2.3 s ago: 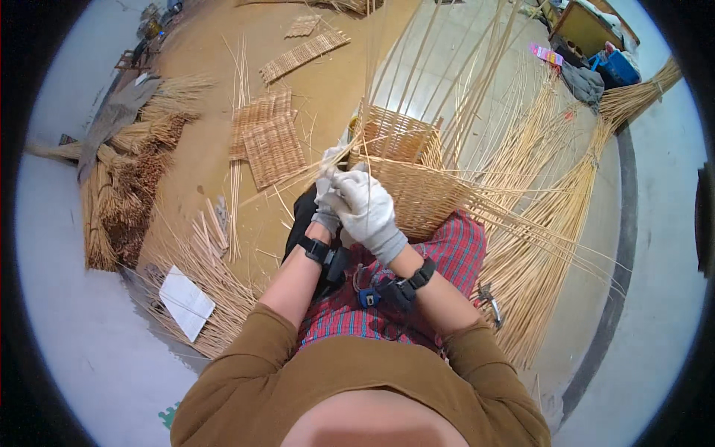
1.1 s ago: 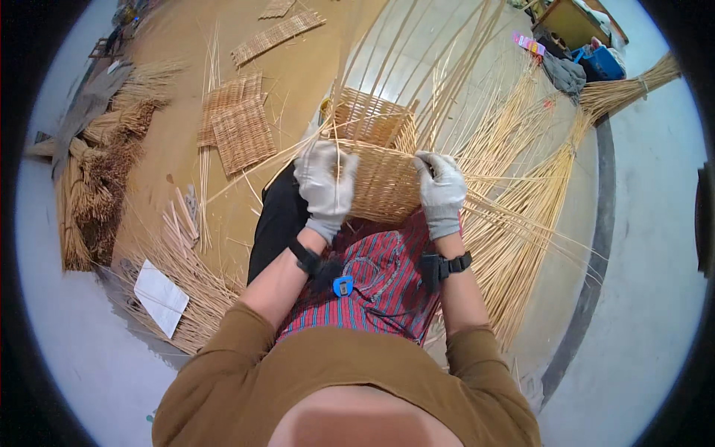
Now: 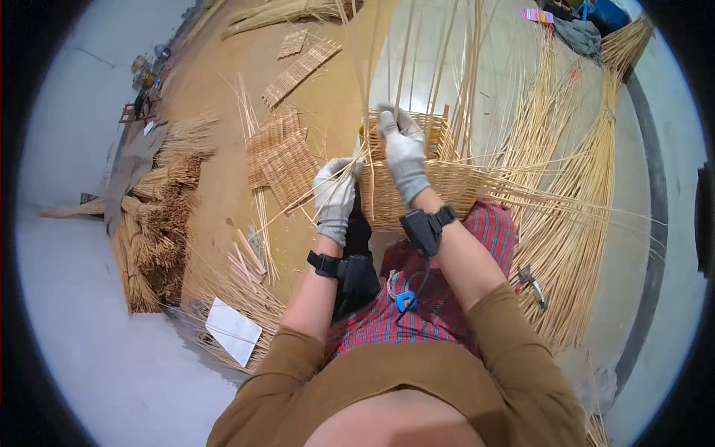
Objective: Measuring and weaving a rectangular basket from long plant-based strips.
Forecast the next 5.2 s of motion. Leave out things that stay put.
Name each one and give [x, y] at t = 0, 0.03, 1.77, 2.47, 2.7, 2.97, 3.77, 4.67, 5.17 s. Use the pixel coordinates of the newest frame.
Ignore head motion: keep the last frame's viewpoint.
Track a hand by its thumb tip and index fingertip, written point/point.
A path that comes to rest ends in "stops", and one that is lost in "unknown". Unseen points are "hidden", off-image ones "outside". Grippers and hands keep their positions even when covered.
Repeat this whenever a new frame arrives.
rectangular wicker basket in progress: [422, 177] [421, 176] [424, 174] [418, 175] [417, 173] [418, 172] [421, 177] [412, 211] [403, 226]
blue tape measure: [406, 301] [406, 301] [406, 301] [406, 301] [406, 301] [406, 301] [406, 301] [398, 310] [430, 303]
left hand: [364, 162]/[361, 165] [362, 163]/[360, 166] [343, 176]/[351, 160] [369, 176]/[358, 162] [365, 172]/[360, 160] [379, 170]/[364, 161] [380, 155]/[357, 135] [351, 178]/[349, 163] [442, 326]/[449, 276]
right hand: [388, 110]/[391, 106] [387, 112]/[385, 110] [344, 220]/[330, 187] [350, 226]/[340, 208] [364, 214]/[353, 197] [408, 180]/[405, 170] [455, 223]/[459, 197] [406, 314]/[389, 304] [416, 326]/[425, 292]

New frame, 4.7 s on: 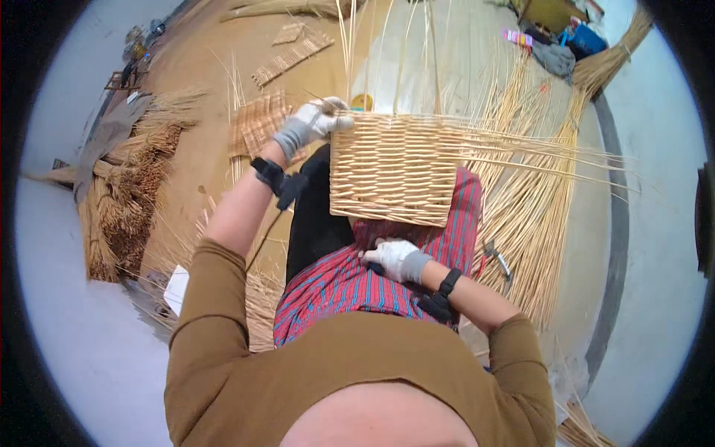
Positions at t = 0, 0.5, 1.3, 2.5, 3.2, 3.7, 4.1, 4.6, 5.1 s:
blue tape measure: [374, 266] [412, 240] [407, 234] [429, 252] [386, 254] [389, 250] [368, 192] hidden hidden
red-handled pruning shears: [494, 258] [494, 258] [496, 264] [481, 232] [482, 217] [485, 211] [448, 198] [422, 164] [445, 166]
left hand: [352, 122]/[349, 115] [426, 258]/[432, 208] [410, 202]/[421, 214] [434, 225]/[441, 229] [388, 223]/[399, 232] [389, 222]/[398, 226] [383, 193]/[383, 189] [393, 136]/[389, 132] [389, 131]/[399, 123]
right hand: [382, 271]/[365, 260] [398, 269]/[404, 241] [475, 264]/[482, 258] [472, 242]/[475, 226] [462, 227]/[467, 217] [465, 224]/[469, 214] [442, 209]/[436, 220] [414, 173]/[413, 189] [437, 179]/[432, 191]

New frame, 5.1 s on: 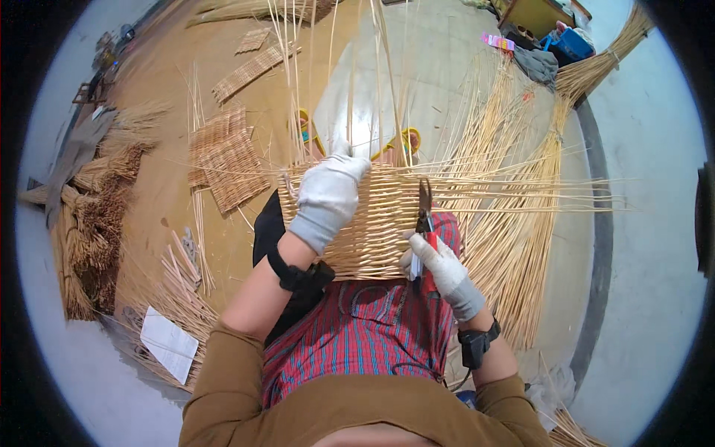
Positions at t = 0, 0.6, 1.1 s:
left hand: [354, 175]/[367, 163] [381, 182]/[388, 174] [382, 179]/[391, 166]

